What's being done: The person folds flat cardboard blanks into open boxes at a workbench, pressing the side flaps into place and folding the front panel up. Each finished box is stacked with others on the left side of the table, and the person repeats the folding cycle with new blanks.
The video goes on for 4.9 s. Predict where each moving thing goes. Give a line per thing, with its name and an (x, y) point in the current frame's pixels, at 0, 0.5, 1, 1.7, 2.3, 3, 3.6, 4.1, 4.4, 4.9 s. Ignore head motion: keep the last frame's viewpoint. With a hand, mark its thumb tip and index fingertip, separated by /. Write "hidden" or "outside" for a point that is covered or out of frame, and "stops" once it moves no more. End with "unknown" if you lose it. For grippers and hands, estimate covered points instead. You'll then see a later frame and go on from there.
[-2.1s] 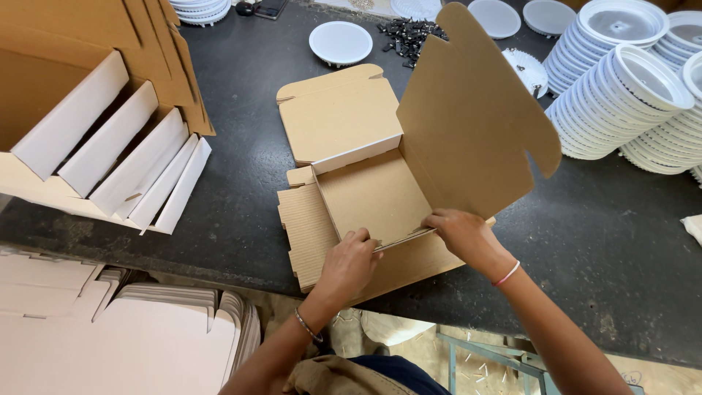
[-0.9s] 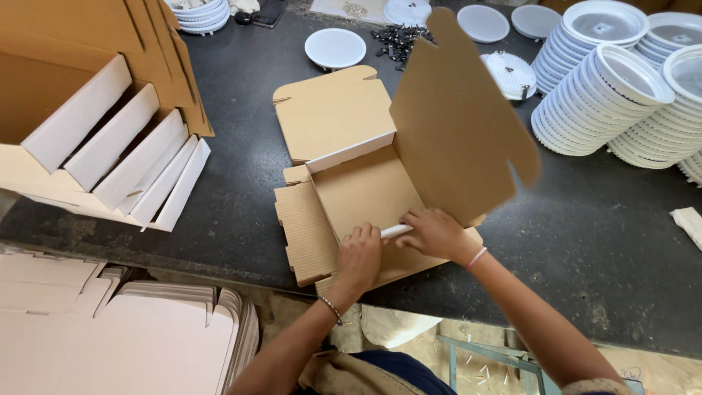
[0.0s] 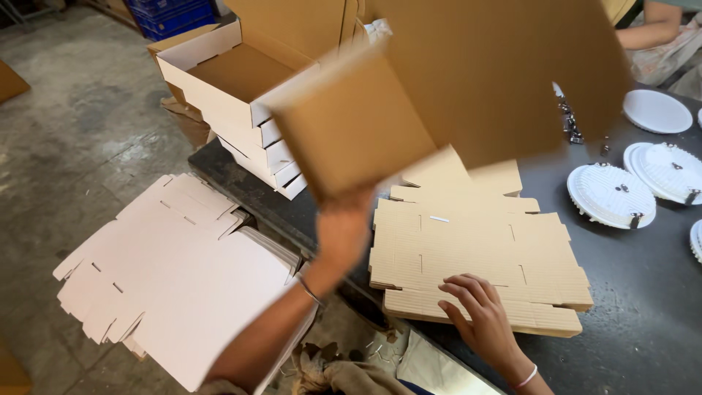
cardboard box with white exterior: (406, 110) (252, 56) (304, 48) stops
left hand: (361, 202)/(366, 193) (269, 68)/(275, 51) (373, 248)/(360, 223) (370, 273)/(357, 251) (370, 255)/(364, 241) (380, 265)/(368, 242) (370, 264)/(371, 259) (379, 273)/(379, 261) (375, 272)/(377, 265) (387, 266)/(388, 259)
right hand: (442, 306)/(443, 286) (482, 267)/(479, 264) (426, 260)/(430, 242) (557, 302)/(583, 296) (555, 300)/(585, 299) (594, 304)/(598, 290) (566, 312)/(589, 301) (492, 326)/(503, 358) (600, 328)/(606, 320) (530, 307)/(539, 290)

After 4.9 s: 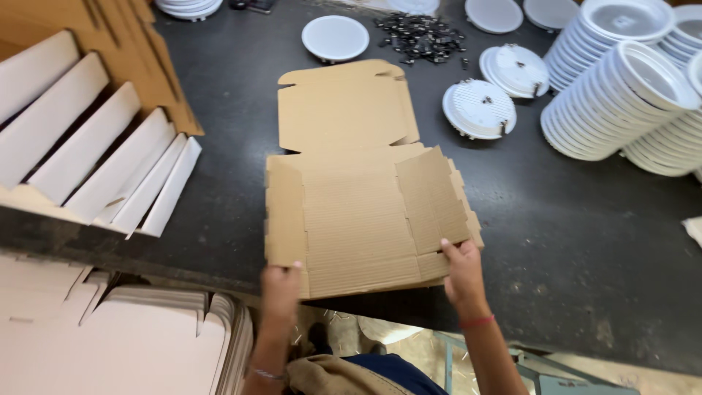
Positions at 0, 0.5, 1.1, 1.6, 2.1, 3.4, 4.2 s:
left hand: (302, 258)/(301, 248) (375, 273)/(352, 237) (316, 166)/(308, 167) (332, 191)/(323, 172) (330, 148)/(324, 157) (335, 284)/(333, 260) (292, 138)/(310, 139)
right hand: (442, 239)/(445, 220) (361, 262)/(377, 233) (401, 163)/(404, 170) (386, 187)/(397, 168) (384, 155)/(388, 161) (380, 315)/(379, 297) (389, 262)/(381, 260)

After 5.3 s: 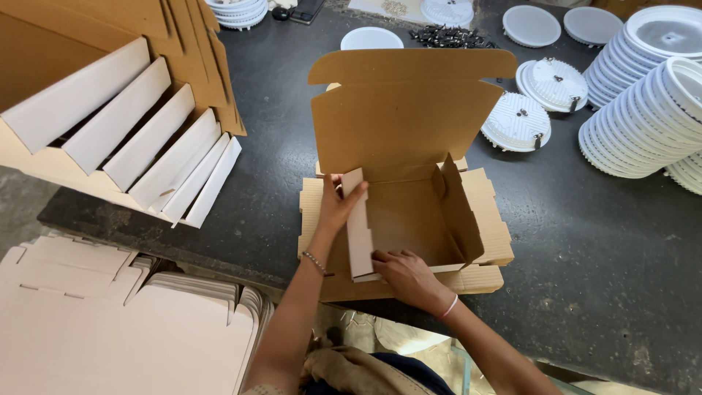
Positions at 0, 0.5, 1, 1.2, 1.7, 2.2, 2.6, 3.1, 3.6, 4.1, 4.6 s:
foldable cardboard box blank: (404, 187) (403, 187) (409, 184) (410, 184) (412, 181) (416, 177) (432, 184) (429, 184) (425, 179) (424, 186) (417, 182)
left hand: (365, 182)/(346, 174) (348, 191)/(339, 173) (407, 263)/(397, 246) (429, 247)/(416, 228) (411, 242)/(405, 237) (376, 251)/(385, 240) (365, 221)/(363, 214) (400, 267)/(394, 267) (389, 250)/(385, 227) (414, 257)/(401, 256) (396, 259)/(397, 251)
right hand: (383, 281)/(375, 270) (364, 280)/(376, 260) (455, 256)/(443, 242) (443, 254)/(441, 244) (420, 251)/(436, 247) (484, 207)/(473, 189) (461, 251)/(454, 230) (461, 241)/(445, 241) (445, 232)/(420, 217) (421, 262)/(430, 240) (414, 258)/(422, 231)

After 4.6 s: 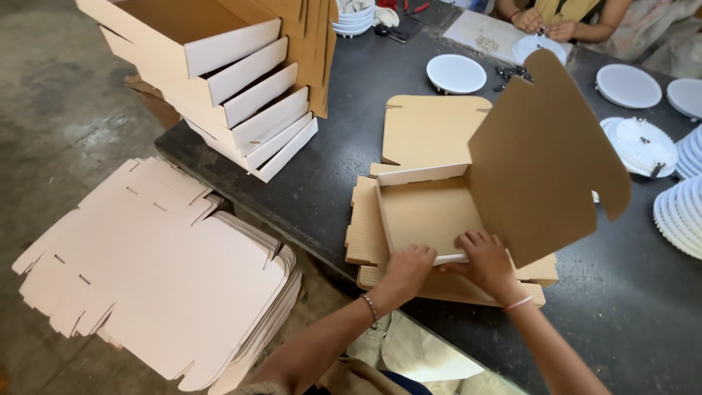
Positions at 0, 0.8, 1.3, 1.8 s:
foldable cardboard box blank: (466, 197) outside outside outside
flat cardboard blank: (428, 148) (428, 148) (428, 148) (442, 199)
left hand: (425, 265)/(428, 259) outside (337, 191)/(330, 167) (353, 255)/(343, 235)
right hand: (443, 269)/(458, 247) (413, 291)/(414, 285) (496, 249)/(498, 241) (530, 277)/(545, 276)

